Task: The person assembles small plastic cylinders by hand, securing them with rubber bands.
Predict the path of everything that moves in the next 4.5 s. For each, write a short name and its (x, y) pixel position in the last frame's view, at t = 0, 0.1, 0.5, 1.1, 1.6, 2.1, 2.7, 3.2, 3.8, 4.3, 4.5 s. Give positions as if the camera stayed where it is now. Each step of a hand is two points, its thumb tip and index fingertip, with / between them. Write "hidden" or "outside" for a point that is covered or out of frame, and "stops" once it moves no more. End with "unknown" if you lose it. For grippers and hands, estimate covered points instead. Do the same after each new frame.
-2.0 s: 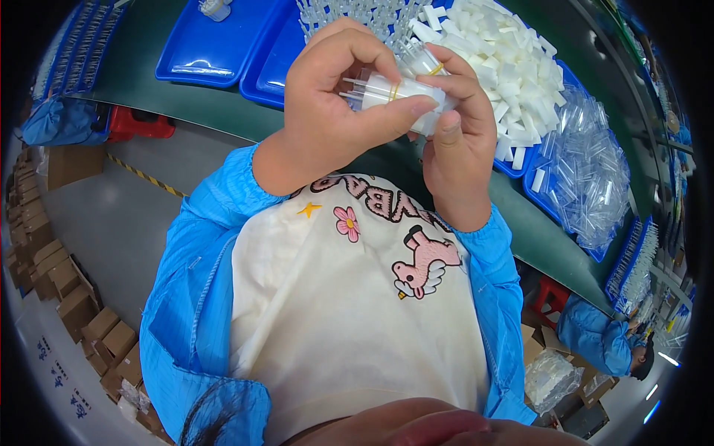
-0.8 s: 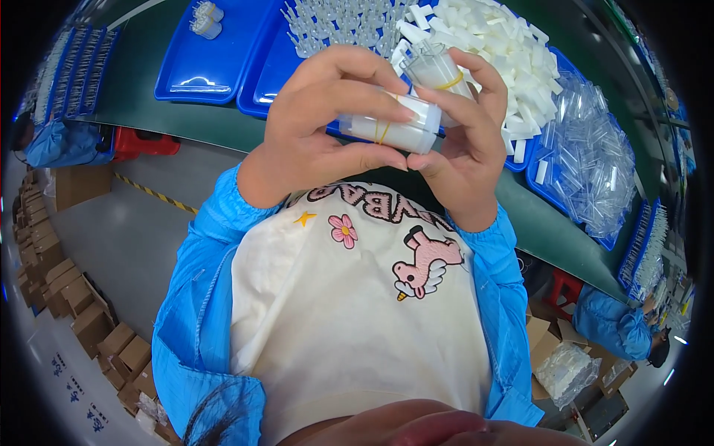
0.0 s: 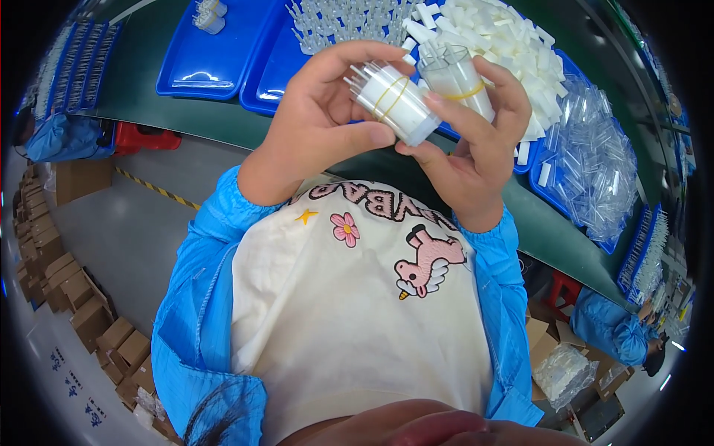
white plastic cylinder with rubber band: (395, 104) (391, 100) (394, 105) (392, 111) (382, 110) outside outside outside outside stops
white plastic cylinder with rubber band: (457, 85) (454, 82) (452, 78) (442, 73) (432, 69) (460, 106) stops
white plastic cylinder with rubber band: (218, 8) (218, 8) (218, 8) (218, 8) (218, 8) (218, 8) (218, 8) (218, 8) (212, 6) outside outside
left hand: (392, 137)/(394, 52) (394, 134)/(391, 61) (400, 140)/(384, 77) (396, 143)/(401, 97) (387, 137)/(395, 96) outside outside outside (225, 22)/outside outside outside
right hand: (396, 150)/(423, 101) (392, 146)/(418, 96) (392, 151)/(424, 88) (395, 149)/(420, 87) (392, 153)/(414, 87) (435, 136)/(438, 111) (445, 140)/(440, 122) (447, 139)/(442, 118) (443, 140)/(439, 117) stops

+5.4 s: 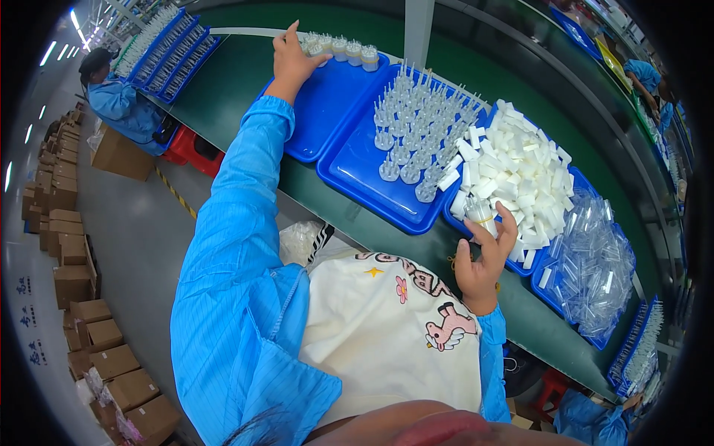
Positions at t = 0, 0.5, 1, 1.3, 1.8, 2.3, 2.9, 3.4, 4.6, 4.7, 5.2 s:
white plastic cylinder with rubber band: (339, 48) (329, 45) (330, 69) (353, 96) (360, 116) (367, 113) (379, 136) (371, 98) hidden hidden (336, 47)
white plastic cylinder with rubber band: (354, 52) (354, 52) (354, 52) (354, 52) (354, 52) (354, 52) (354, 52) (354, 52) (351, 51) (347, 49) (332, 63)
left hand: (327, 58)/(297, 22) (321, 48)/(330, 33) (317, 82)/(317, 49) (342, 119)/(337, 84) (350, 139)/(338, 123) (353, 136)/(353, 124) (364, 166)/(372, 171) (343, 117)/(356, 111) (342, 55)/(360, 39) (338, 52)/(352, 37) (329, 82)/(317, 56)
right hand: (463, 243)/(467, 224) (468, 242)/(472, 223) (471, 245)/(473, 225) (473, 244)/(474, 224) (472, 243)/(474, 223) (472, 243)/(473, 223) (469, 242)/(472, 223) (473, 242)/(475, 223) (481, 237)/(483, 222) stops

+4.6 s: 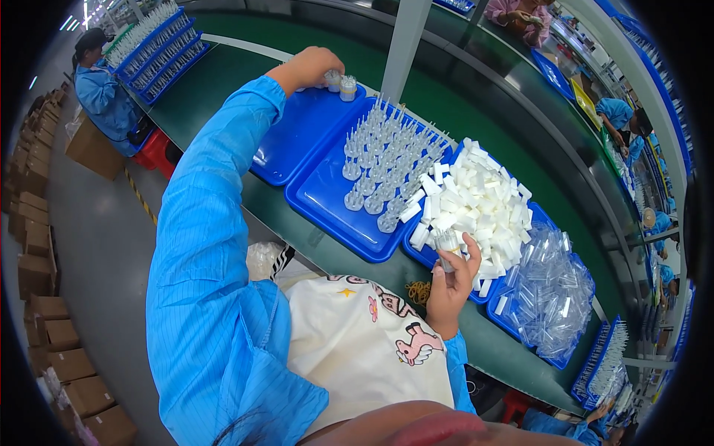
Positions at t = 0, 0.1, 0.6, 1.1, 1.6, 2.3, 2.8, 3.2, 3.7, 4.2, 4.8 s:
white plastic cylinder with rubber band: (448, 248) (448, 248) (448, 249) (449, 246) (448, 247) (445, 245) (447, 246) (445, 247) (459, 229) (458, 231) (450, 226)
white plastic cylinder with rubber band: (332, 79) (330, 77) (314, 92) (332, 134) (308, 109) (308, 79) (325, 65) (329, 90) (432, 247) stops
left hand: (324, 82)/(343, 69) (321, 79)/(336, 66) (309, 109)/(303, 83) (321, 149)/(323, 154) (276, 107)/(325, 114) (310, 81)/(309, 62) (303, 50)/(327, 75) (313, 68)/(335, 97) (424, 214)/(411, 250) (426, 248)/(437, 232) (426, 252)/(437, 231)
right hand: (439, 266)/(441, 253) (439, 266)/(441, 252) (439, 266)/(440, 252) (442, 264)/(443, 250) (441, 264)/(443, 250) (438, 263)/(438, 251) (440, 265)/(440, 251) (441, 264)/(440, 251) (426, 264)/(447, 232) (452, 266)/(451, 236) (451, 256)/(443, 233)

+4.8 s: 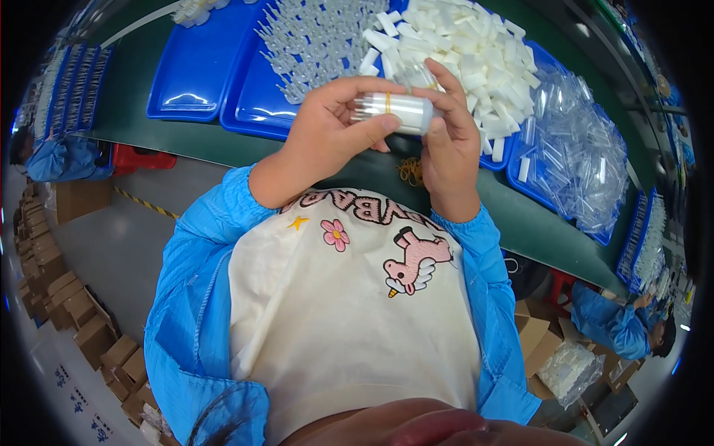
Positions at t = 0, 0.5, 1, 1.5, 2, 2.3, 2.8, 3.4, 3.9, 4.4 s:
white plastic cylinder with rubber band: (419, 80) (431, 96) (426, 101) (422, 101) (418, 102) (415, 104) (414, 103) (412, 103) (413, 106) (406, 108)
white plastic cylinder with rubber band: (396, 114) (207, 7) outside outside outside stops
white plastic cylinder with rubber band: outside outside outside outside outside (249, 10) (296, 40) (300, 44) (311, 37) (262, 20)
left hand: (396, 121)/(404, 91) (223, 16)/outside (237, 3)/outside (250, 0)/outside outside (244, 35)/(222, 6) (287, 72)/(251, 48) (283, 72)/(259, 48) (262, 29)/(306, 39) (232, 32)/(280, 21)
right hand: (434, 118)/(415, 91) (445, 117)/(428, 100) (439, 123)/(422, 106) unknown

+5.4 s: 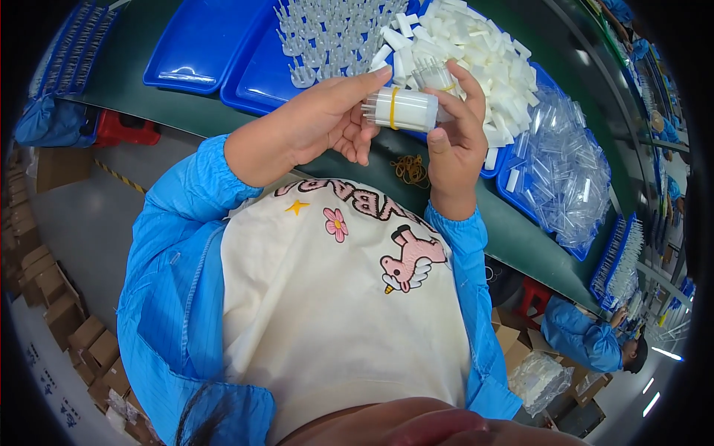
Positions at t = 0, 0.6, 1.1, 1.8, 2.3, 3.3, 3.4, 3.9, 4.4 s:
white plastic cylinder with rubber band: (435, 81) (427, 82) (421, 81) (428, 84) (431, 87) (427, 88) (425, 87) (421, 93) (420, 96)
white plastic cylinder with rubber band: (402, 109) (402, 101) (398, 108) (396, 105) (395, 114) (393, 114) (393, 114) (358, 69) (345, 54)
left hand: (381, 71)/(393, 117) (383, 106)/(395, 80) (378, 111)/(394, 85) (376, 110)/(393, 81) (386, 136)/(403, 98) (381, 134)/(400, 98) (382, 136)/(401, 98) (344, 68)/(362, 48) (309, 44)/(344, 36)
right hand: (429, 135)/(428, 87) (433, 120)/(426, 92) (427, 119)/(420, 96) (419, 123)/(421, 92) (412, 138)/(419, 95) (407, 137)/(416, 95) (409, 139)/(416, 95) (430, 120)/(418, 94) (425, 118)/(414, 97)

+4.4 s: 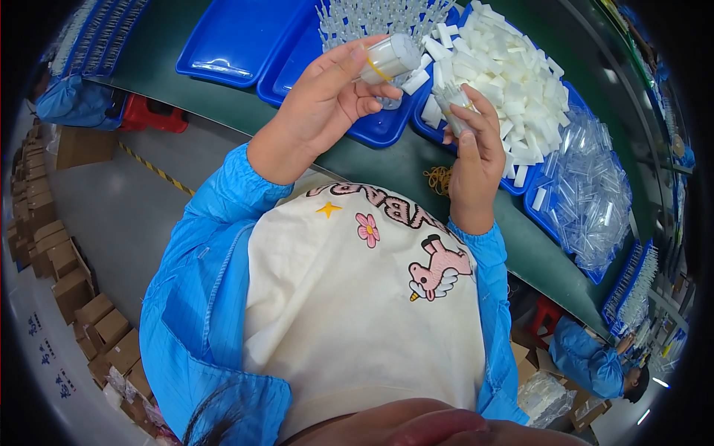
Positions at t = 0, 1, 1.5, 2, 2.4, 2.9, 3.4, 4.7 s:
white plastic cylinder with rubber band: (457, 108) (450, 110) (446, 114) (427, 117) (426, 117) (418, 121) (417, 120) outside
white plastic cylinder with rubber band: (387, 59) outside stops
left hand: (354, 47)/(386, 41) outside (376, 38)/(389, 3) (405, 130)/(419, 93) (405, 136)/(417, 97) (395, 137)/(412, 96) (397, 138)/(412, 99) outside
right hand: (461, 130)/(452, 108) (450, 137)/(443, 116) (442, 133)/(481, 94) (430, 147)/(463, 104) (433, 145)/(462, 108) (421, 151)/(445, 112) (421, 151)/(445, 110) (413, 148)/(413, 132)

